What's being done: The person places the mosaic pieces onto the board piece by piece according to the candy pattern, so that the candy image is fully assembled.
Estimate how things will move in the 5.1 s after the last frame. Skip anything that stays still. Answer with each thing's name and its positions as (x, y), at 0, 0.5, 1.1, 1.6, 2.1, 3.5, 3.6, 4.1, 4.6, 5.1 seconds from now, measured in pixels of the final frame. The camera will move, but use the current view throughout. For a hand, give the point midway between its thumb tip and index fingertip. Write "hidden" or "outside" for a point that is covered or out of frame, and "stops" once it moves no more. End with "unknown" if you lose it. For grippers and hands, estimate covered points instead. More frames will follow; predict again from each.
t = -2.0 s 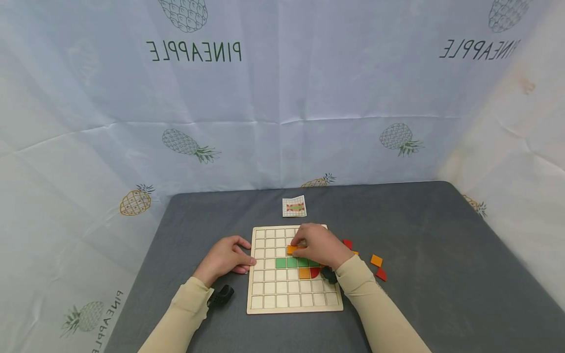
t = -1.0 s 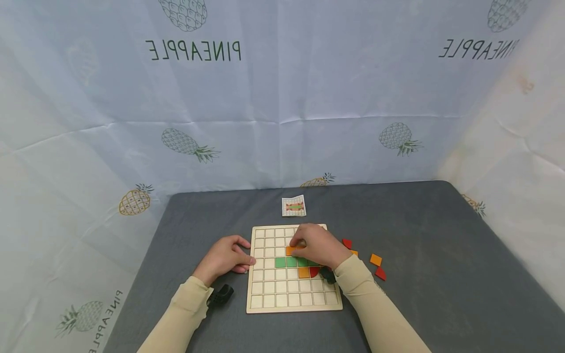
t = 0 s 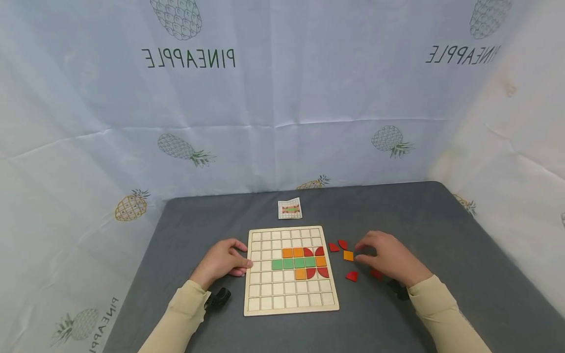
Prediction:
orange square tile: (370, 260) (370, 260) (371, 258) (371, 258) (354, 251) (289, 274) stops
right hand: (357, 260) (371, 265) (373, 264) (374, 265) (355, 258) (291, 281) (291, 281) (290, 281) (294, 276) (344, 260)

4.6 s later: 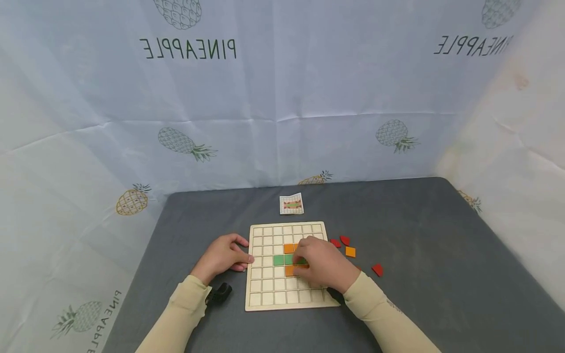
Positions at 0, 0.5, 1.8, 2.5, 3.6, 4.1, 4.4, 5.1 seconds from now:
red quarter-circle tile: (354, 272) (354, 272) (354, 271) (351, 264) (281, 246) (278, 249) stops
right hand: (295, 273) (346, 257) (356, 278) (355, 272) (283, 253) (280, 254) stops

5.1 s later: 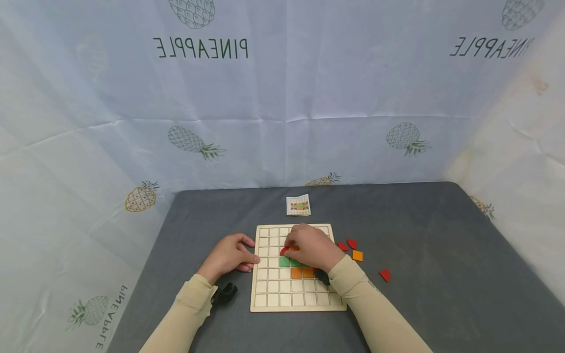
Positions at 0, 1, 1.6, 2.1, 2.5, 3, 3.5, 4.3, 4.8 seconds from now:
red quarter-circle tile: (351, 243) hidden (354, 243) (353, 242) (354, 242) (355, 241) (334, 251) (285, 270) (285, 272)
right hand: (284, 255) (340, 245) (356, 247) (354, 249) (354, 248) (358, 248) (335, 259) (287, 277) (286, 278)

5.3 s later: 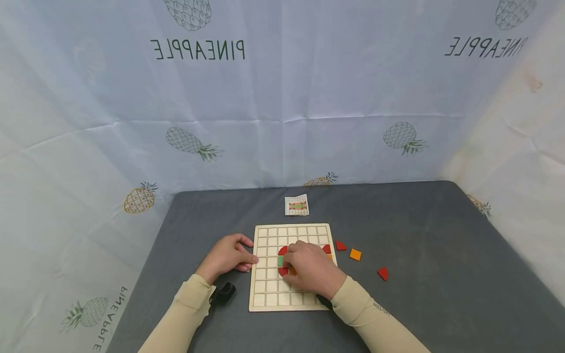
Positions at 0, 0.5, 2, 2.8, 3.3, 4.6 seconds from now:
red quarter-circle tile: (341, 246) (341, 246) (340, 245) (315, 238) (280, 243) (271, 250)
right hand: (284, 277) (287, 277) (340, 250) (313, 245) (277, 250) (270, 256)

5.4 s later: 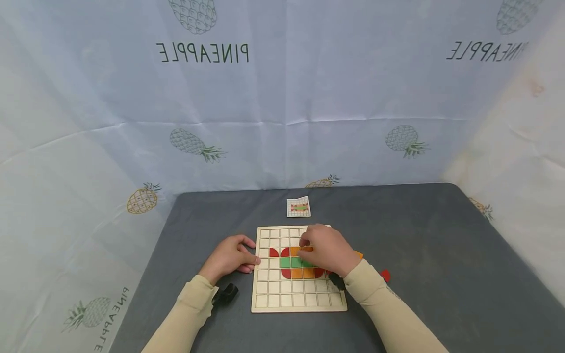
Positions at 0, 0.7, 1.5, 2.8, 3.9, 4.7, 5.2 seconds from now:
orange square tile: (359, 255) (358, 256) (355, 254) (281, 257) (274, 262) stops
right hand: (301, 256) (356, 261) (360, 261) (283, 263) (276, 267) (278, 266) (327, 264)

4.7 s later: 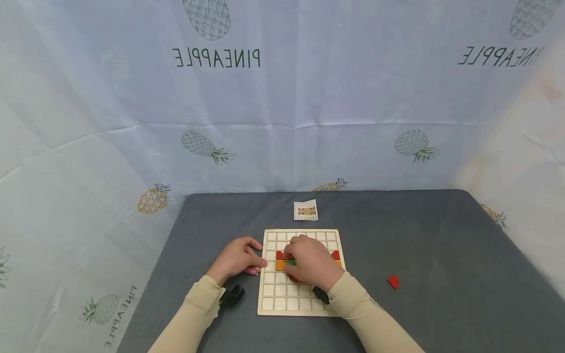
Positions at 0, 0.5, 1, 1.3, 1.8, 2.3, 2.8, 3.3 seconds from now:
red quarter-circle tile: (394, 281) (394, 281) (394, 281) (395, 282) (391, 279) (379, 271) (336, 257) (297, 261)
right hand: (285, 268) (334, 268) (388, 277) (397, 285) (391, 287) (378, 278) (334, 263) (293, 267)

